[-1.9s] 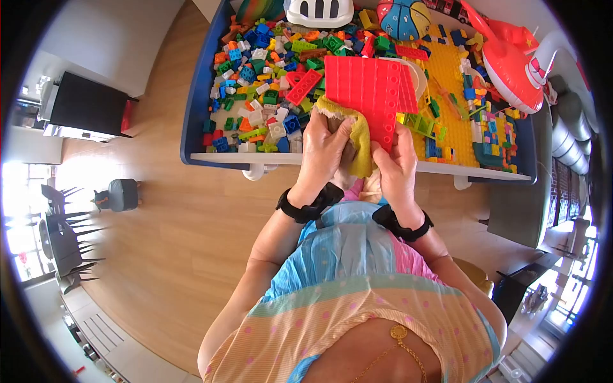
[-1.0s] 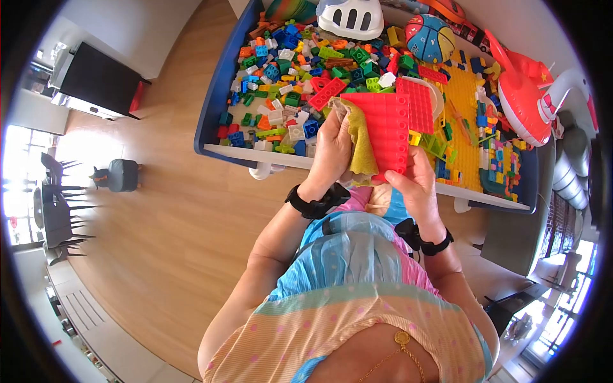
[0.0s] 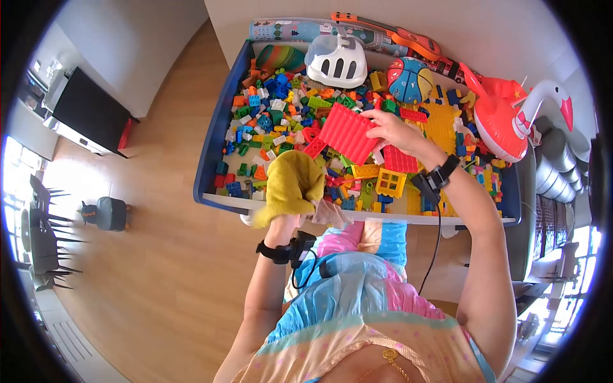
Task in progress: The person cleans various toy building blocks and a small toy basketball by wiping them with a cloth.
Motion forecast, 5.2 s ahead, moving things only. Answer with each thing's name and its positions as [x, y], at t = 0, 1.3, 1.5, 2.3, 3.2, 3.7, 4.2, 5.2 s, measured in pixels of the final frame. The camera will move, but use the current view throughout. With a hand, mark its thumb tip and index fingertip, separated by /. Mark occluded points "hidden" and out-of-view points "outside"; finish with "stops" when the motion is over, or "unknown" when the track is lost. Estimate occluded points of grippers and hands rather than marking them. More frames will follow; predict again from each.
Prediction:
yellow-green cloth: [293, 187] [288, 193] [288, 194] [288, 194] [287, 195] [286, 196] [287, 199] [320, 173]
white toy knight helmet: [336, 60] [330, 48] [316, 23] [333, 66] stops
blue multicolored basketball: [409, 79] [409, 79] [409, 79] [409, 79] [439, 96] [446, 99] stops
small orange basketball: hidden hidden hidden hidden [398, 73] [398, 73] [401, 76] [417, 95]
left hand: [303, 180]/[296, 161] [309, 195]/[296, 175] [310, 193]/[297, 173] [304, 195]/[291, 174] [301, 200]/[289, 180] [303, 202]/[292, 181] [305, 203]/[294, 182] [337, 196]/[324, 160]
right hand: [366, 132]/[359, 120] [345, 24]/[345, 25] [345, 0]/[344, 2] [354, 43]/[356, 40] [459, 111]/[458, 94] [452, 83]/[451, 75] [394, 72]/[391, 65] [443, 95]/[411, 85]

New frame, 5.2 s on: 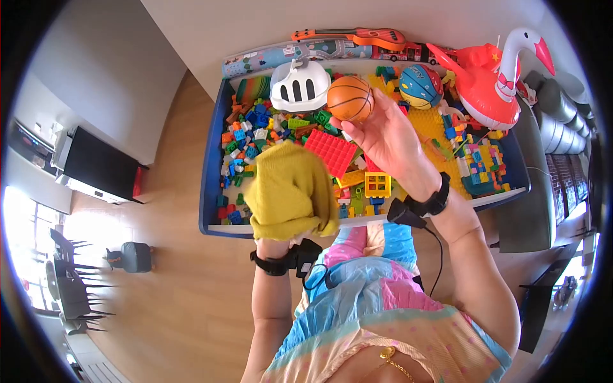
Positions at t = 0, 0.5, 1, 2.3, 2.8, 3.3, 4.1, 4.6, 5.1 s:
yellow-green cloth: [290, 191] [294, 188] [304, 196] [341, 194] [326, 197] [338, 188] [329, 190] [331, 191] [337, 184]
small orange basketball: [350, 99] [350, 135] [329, 175] [313, 182] [332, 183] hidden hidden hidden hidden
left hand: [308, 209]/[294, 179] [300, 191]/[293, 164] [328, 193]/[315, 164] [298, 199]/[290, 177] [341, 204]/[324, 177] [325, 201]/[328, 178] [309, 191]/[320, 171] [327, 196]/[323, 177] [330, 197]/[319, 174]
right hand: [379, 88]/[347, 90] [380, 120]/[344, 125] [329, 185]/[332, 165] [378, 181]/[359, 176] [345, 186]/[338, 164] [352, 191]/[353, 170] [339, 202]/[332, 185] [335, 203]/[339, 181] [355, 186]/[345, 166]

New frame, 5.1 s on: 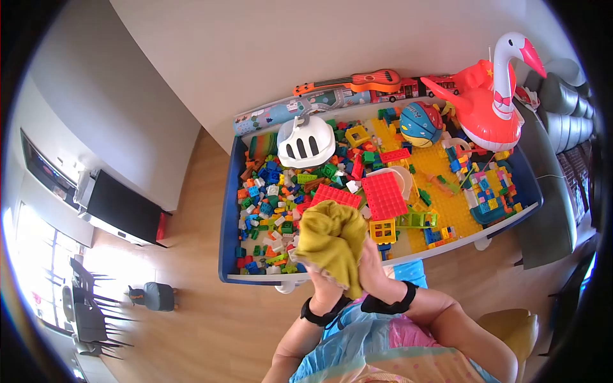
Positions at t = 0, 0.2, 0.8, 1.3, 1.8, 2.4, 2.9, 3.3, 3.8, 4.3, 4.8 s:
yellow-green cloth: [331, 241] [316, 245] [316, 239] [332, 241] [340, 237] [331, 249] [336, 246] [338, 245] [345, 245] [329, 251] [348, 249]
small orange basketball: hidden hidden hidden [339, 246] [342, 242] [345, 239] [339, 233] [341, 232] [351, 229] [333, 241] [338, 243]
left hand: [326, 253]/[318, 233] [303, 241]/[308, 221] [299, 241]/[313, 221] [312, 240]/[326, 224] [345, 239]/[331, 220] [317, 246]/[327, 233] [343, 249]/[334, 236] [333, 242]/[330, 226] [363, 250]/[347, 228] [300, 241]/[324, 228] [354, 265]/[347, 243]
right hand: [347, 243]/[339, 225] [328, 270]/[319, 254] [326, 252]/[323, 233] [352, 222]/[349, 215] [349, 228]/[346, 214] [357, 235]/[356, 219] [353, 235]/[348, 218] [352, 241]/[354, 217] [366, 231]/[360, 224] [340, 257]/[353, 229] [360, 224]/[356, 217]

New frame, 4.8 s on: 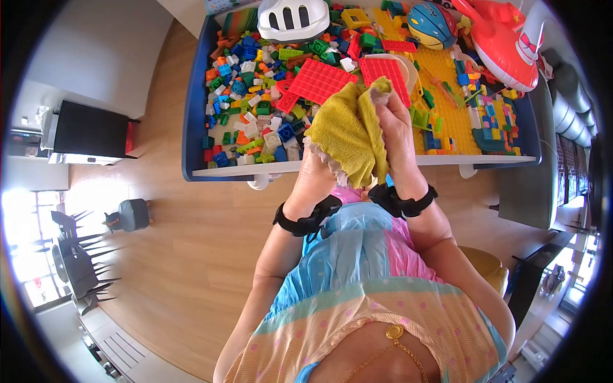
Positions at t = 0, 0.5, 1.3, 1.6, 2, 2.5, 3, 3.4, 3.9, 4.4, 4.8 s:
yellow-green cloth: [349, 132] [332, 132] [361, 142] [357, 143] [328, 141] [346, 145] [341, 126] [357, 146] [368, 149] [342, 145] [358, 149]
small orange basketball: [337, 121] [344, 124] [384, 134] [380, 129] [342, 121] [356, 128] [377, 102] [378, 124] [385, 131] [356, 118] [372, 116]
left hand: [354, 155]/[346, 124] [323, 119]/[329, 103] [371, 175]/[368, 138] [362, 162]/[359, 131] [350, 148]/[334, 120] [341, 142]/[336, 122] [343, 154]/[337, 129] [367, 153]/[363, 126] [375, 165]/[374, 138] [356, 146]/[342, 120] [351, 141]/[333, 111]
right hand: [370, 98]/[364, 90] [359, 124]/[358, 109] [396, 108]/[382, 96] [392, 111]/[377, 100] [335, 161]/[366, 110] [381, 122]/[363, 110] [407, 109]/[380, 101] [387, 124]/[363, 114] [404, 130]/[389, 116] [363, 146]/[380, 121] [393, 138]/[389, 99]

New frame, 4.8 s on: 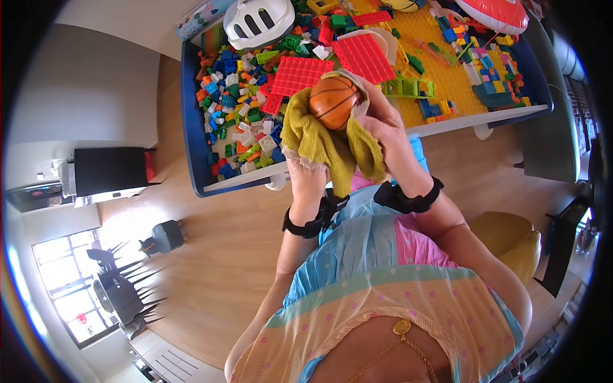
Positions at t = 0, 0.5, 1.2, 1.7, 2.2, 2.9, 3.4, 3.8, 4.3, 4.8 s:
yellow-green cloth: [328, 139] [306, 139] [344, 135] [326, 141] [325, 127] [319, 118] [334, 117] [337, 124] [318, 132] [324, 114]
small orange basketball: [334, 101] [324, 125] [348, 114] [342, 114] [337, 115] [332, 118] [341, 107] [337, 111] [298, 132] [270, 139]
left hand: [320, 132]/[299, 106] [308, 134]/[304, 106] [353, 139]/[338, 114] [327, 133]/[324, 107] [345, 149]/[320, 113] [316, 119]/[313, 95] [328, 126]/[320, 106] [317, 122]/[326, 103] [309, 149]/[272, 104] [223, 156]/[247, 116]
right hand: [355, 120]/[348, 79] [325, 154]/[339, 108] [362, 106]/[365, 95] [332, 135]/[342, 106] [353, 100]/[344, 93] [341, 105]/[337, 92] [362, 103]/[382, 72] [353, 118]/[374, 88] [347, 104]/[331, 109] [365, 110]/[342, 95]

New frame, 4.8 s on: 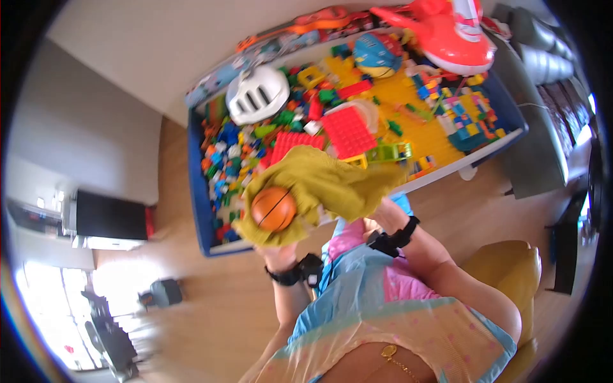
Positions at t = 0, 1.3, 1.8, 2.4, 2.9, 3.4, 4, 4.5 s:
yellow-green cloth: [316, 187] [317, 204] [331, 190] [317, 200] [328, 188] [312, 174] [298, 208] [196, 246]
small orange basketball: [273, 209] [302, 201] [350, 173] [311, 183] [337, 163] [322, 119] [292, 106] [292, 106]
left hand: [234, 222]/[254, 189] [277, 197]/[285, 185] [345, 213]/[343, 192] [316, 203]/[306, 190] [327, 201]/[324, 194] [283, 188]/[287, 179] [267, 214]/[278, 189] [218, 237]/[198, 226]
right hand: [349, 180]/[330, 169] [323, 214]/[317, 191] [354, 168]/[342, 159] [326, 207]/[320, 177] [350, 167]/[336, 164] [341, 137]/[326, 136] [337, 165]/[325, 159] [287, 205]/[278, 197]

